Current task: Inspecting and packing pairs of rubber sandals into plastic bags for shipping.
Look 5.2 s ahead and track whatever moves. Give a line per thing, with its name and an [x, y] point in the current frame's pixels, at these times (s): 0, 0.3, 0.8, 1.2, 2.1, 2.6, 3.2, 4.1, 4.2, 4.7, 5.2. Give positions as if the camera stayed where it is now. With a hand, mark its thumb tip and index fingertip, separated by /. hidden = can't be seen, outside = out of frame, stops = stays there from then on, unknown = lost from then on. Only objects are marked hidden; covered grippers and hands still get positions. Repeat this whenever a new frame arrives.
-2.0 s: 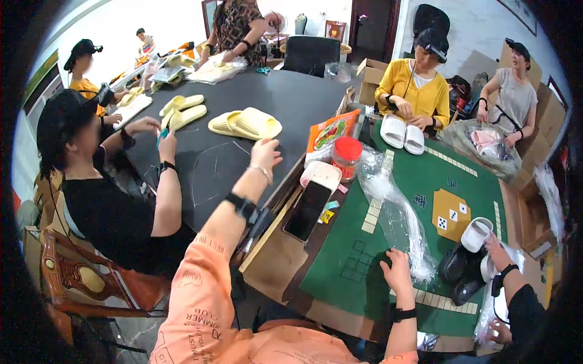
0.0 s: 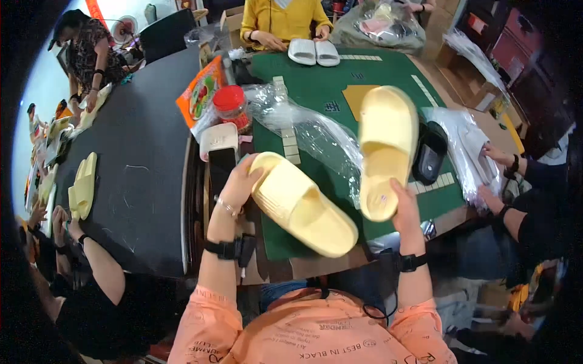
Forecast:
pale yellow rubber sandal: [302, 204] [297, 217] [295, 214] [306, 210] stops
pale yellow rubber sandal: [386, 152] [337, 196] [333, 201] [338, 197] stops
thin clear plastic tie: hidden hidden hidden [388, 182] [450, 154] [418, 187] [436, 197] [447, 213] [453, 218] [486, 235] [440, 212]
left hand: [265, 171]/[268, 162] [283, 174]/[282, 162] [318, 218]/[304, 199] [323, 217]/[303, 197] [323, 218]/[303, 198] [326, 222]/[308, 202] [368, 202]/[371, 183] [369, 191]/[372, 177] [365, 198]/[368, 181] [368, 190]/[370, 177] [374, 211]/[376, 202]
right hand: [400, 179]/[393, 166] [352, 206]/[357, 195] [351, 213]/[356, 197] [386, 194]/[387, 188] [476, 157]/[470, 158] [436, 176]/[435, 183] [481, 208]/[479, 215] [474, 220]/[473, 228] [478, 230]/[477, 238] [532, 253]/[526, 260] [516, 245]/[512, 250]

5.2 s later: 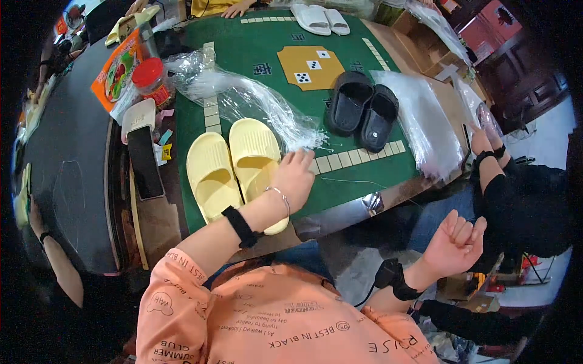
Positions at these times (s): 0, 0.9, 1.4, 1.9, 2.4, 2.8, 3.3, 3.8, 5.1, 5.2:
thin clear plastic tie: [383, 187] [282, 199] [220, 178] [213, 173] [244, 178] [251, 174] [244, 145] [229, 115] [220, 122] [220, 121]
left hand: [307, 183]/[309, 173] [272, 192]/[272, 190] [212, 136]/[212, 140] [211, 141]/[215, 143] [208, 122]/[209, 114] [221, 116]/[224, 113] [251, 126]/[244, 127] [222, 108]/[227, 107] [210, 116]/[216, 116] [210, 116]/[216, 116]
right hand: [481, 235]/[475, 239] [292, 201]/[293, 199] [225, 184]/[217, 189] [217, 181]/[211, 183] [299, 218]/[299, 220] [269, 208]/[268, 205] [257, 177]/[249, 164] [229, 117]/[229, 117] [223, 124]/[226, 126] [223, 124]/[226, 126]

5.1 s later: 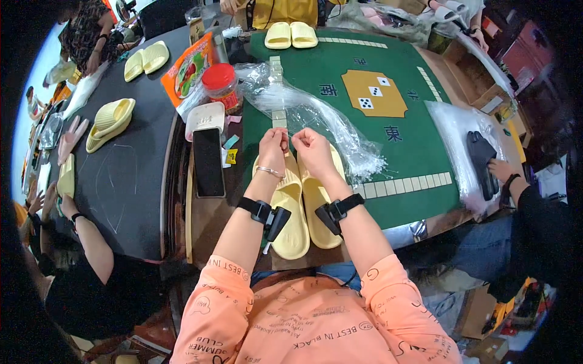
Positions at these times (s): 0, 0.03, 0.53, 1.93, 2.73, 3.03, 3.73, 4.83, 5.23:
pale yellow rubber sandal: [288, 204] [288, 204] [288, 204] [288, 204] [288, 204] [288, 204] [288, 204] [389, 129] [418, 161]
pale yellow rubber sandal: [320, 196] [320, 196] [320, 196] [320, 196] [320, 196] [320, 196] [320, 196] [432, 126] [447, 163]
pale yellow rubber sandal: [103, 134] [103, 134] [103, 134] [103, 134] [103, 134] [103, 134] [103, 134] [92, 141] [99, 135]
left hand: [279, 129]/[285, 130] [279, 129]/[285, 130] [274, 130]/[279, 131] [282, 128]/[289, 129] [281, 129]/[286, 132] [283, 131]/[288, 134] [288, 131]/[290, 133] [119, 116]/[127, 121] [121, 121]/[128, 117]
right hand: [293, 139]/[294, 141] [292, 139]/[294, 141] [288, 139]/[289, 143] [296, 137]/[298, 139] [291, 138]/[293, 141] [292, 138]/[292, 140] [299, 135]/[301, 134] [404, 143]/[413, 131] [424, 162]/[433, 153]

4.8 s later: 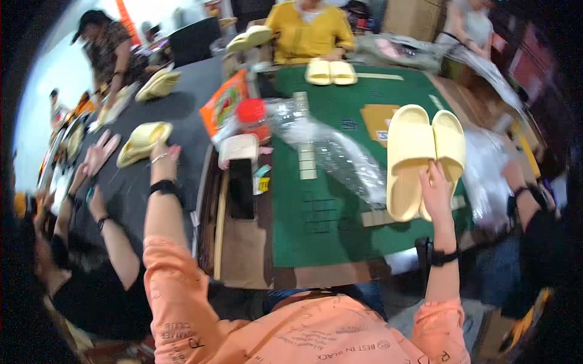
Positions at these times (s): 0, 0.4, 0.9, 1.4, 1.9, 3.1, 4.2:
pale yellow rubber sandal: [409, 162] [435, 191] stops
pale yellow rubber sandal: [446, 157] [463, 191] [457, 196] stops
pale yellow rubber sandal: [149, 138] [154, 137] [177, 80] [370, 167] [294, 200] [319, 234] [319, 234]
pale yellow rubber sandal: [133, 153] [138, 149] [143, 50] [415, 129] [428, 159] [354, 218] [354, 218]
thin clear plastic tie: hidden hidden hidden hidden hidden [425, 205] [350, 249]
left hand: [161, 135]/[168, 140] [160, 140]/[166, 137] [188, 119]/[183, 111] [324, 184]/[334, 175] [254, 153]/[259, 148] [381, 199]/[381, 193] [340, 230]/[346, 225]
right hand: [422, 174]/[431, 163] [443, 192]/[452, 183] [401, 166]/[417, 147] [418, 154]/[391, 140] [423, 187]/[423, 176] [447, 218]/[446, 209] [353, 271]/[350, 275]

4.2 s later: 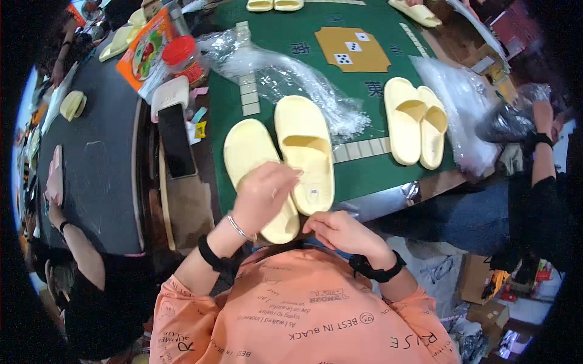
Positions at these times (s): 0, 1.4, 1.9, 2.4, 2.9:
thin clear plastic tie: [303, 196] [292, 172] [288, 120] [283, 93] [255, 103]
left hand: [287, 175]/[293, 167] [256, 116]/[256, 126] [278, 95]/[275, 99] [275, 91]/[279, 94] [239, 84]/[268, 94]
right hand: [312, 222]/[310, 226] [347, 204]/[338, 198] [306, 156]/[300, 141] [287, 98]/[292, 85] [262, 103]/[263, 101]

